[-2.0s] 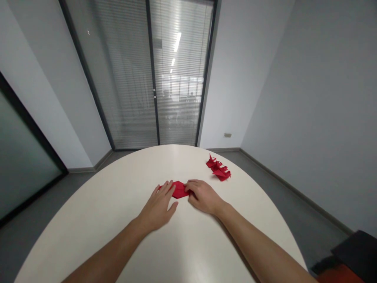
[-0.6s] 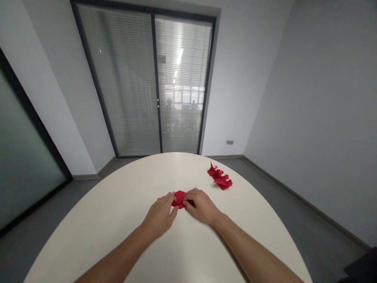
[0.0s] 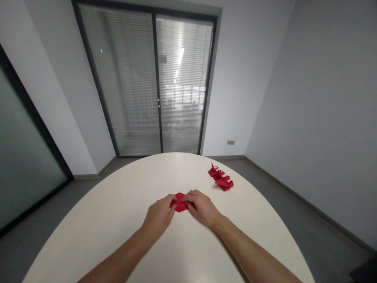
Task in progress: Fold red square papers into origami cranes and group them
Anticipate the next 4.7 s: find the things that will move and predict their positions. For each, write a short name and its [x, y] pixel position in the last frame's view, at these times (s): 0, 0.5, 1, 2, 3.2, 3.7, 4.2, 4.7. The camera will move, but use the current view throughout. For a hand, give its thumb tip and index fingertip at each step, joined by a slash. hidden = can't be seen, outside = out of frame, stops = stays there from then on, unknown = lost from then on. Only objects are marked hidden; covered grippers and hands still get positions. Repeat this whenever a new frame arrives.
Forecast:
left hand: [173, 205]/[177, 203] [174, 210]/[179, 205] [174, 207]/[176, 197] [176, 218]/[181, 199] [177, 214]/[181, 202] [176, 213]/[179, 200] [176, 208]/[177, 203] [171, 205]/[174, 206]
right hand: [188, 204]/[179, 203] [190, 206]/[180, 204] [187, 215]/[180, 219] [187, 207]/[182, 208] [182, 216]/[177, 201] [183, 228]/[176, 201] [182, 213]/[178, 203] [183, 210]/[176, 202]

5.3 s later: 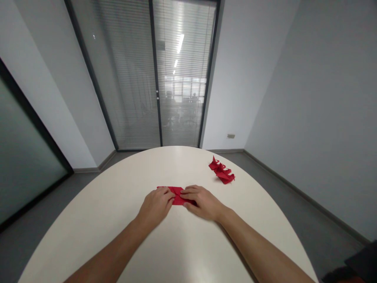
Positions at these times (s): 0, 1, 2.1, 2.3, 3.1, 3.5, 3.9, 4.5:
left hand: [172, 198]/[175, 200] [172, 196]/[173, 198] [172, 195]/[175, 194] [172, 195]/[175, 194] [176, 200]/[181, 195] [179, 204]/[185, 197] [178, 202]/[182, 197] [175, 197]/[178, 200]
right hand: [185, 203]/[177, 200] [188, 207]/[179, 197] [188, 201]/[183, 195] [186, 202]/[183, 196] [189, 197]/[185, 190] [188, 198]/[184, 191] [186, 200]/[182, 200] [188, 198]/[181, 196]

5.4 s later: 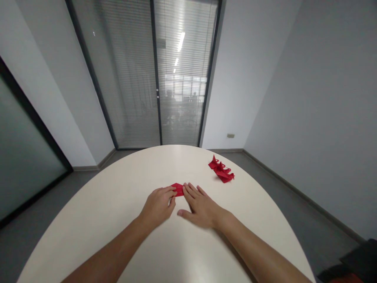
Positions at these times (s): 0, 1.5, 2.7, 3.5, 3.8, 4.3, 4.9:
partly folded red origami paper: [178, 190] [176, 190] [175, 189] [179, 193] [182, 199] stops
left hand: [173, 197]/[179, 194] [177, 198]/[176, 192] [176, 198]/[181, 188] [178, 199]/[185, 192] [181, 205]/[189, 199] [181, 204]/[184, 201] [177, 200]/[183, 199]
right hand: [178, 213]/[181, 188] [183, 200]/[176, 194] [186, 213]/[187, 212] [186, 204]/[186, 206] [190, 197]/[181, 191] [188, 199]/[182, 196] [186, 200]/[180, 198]

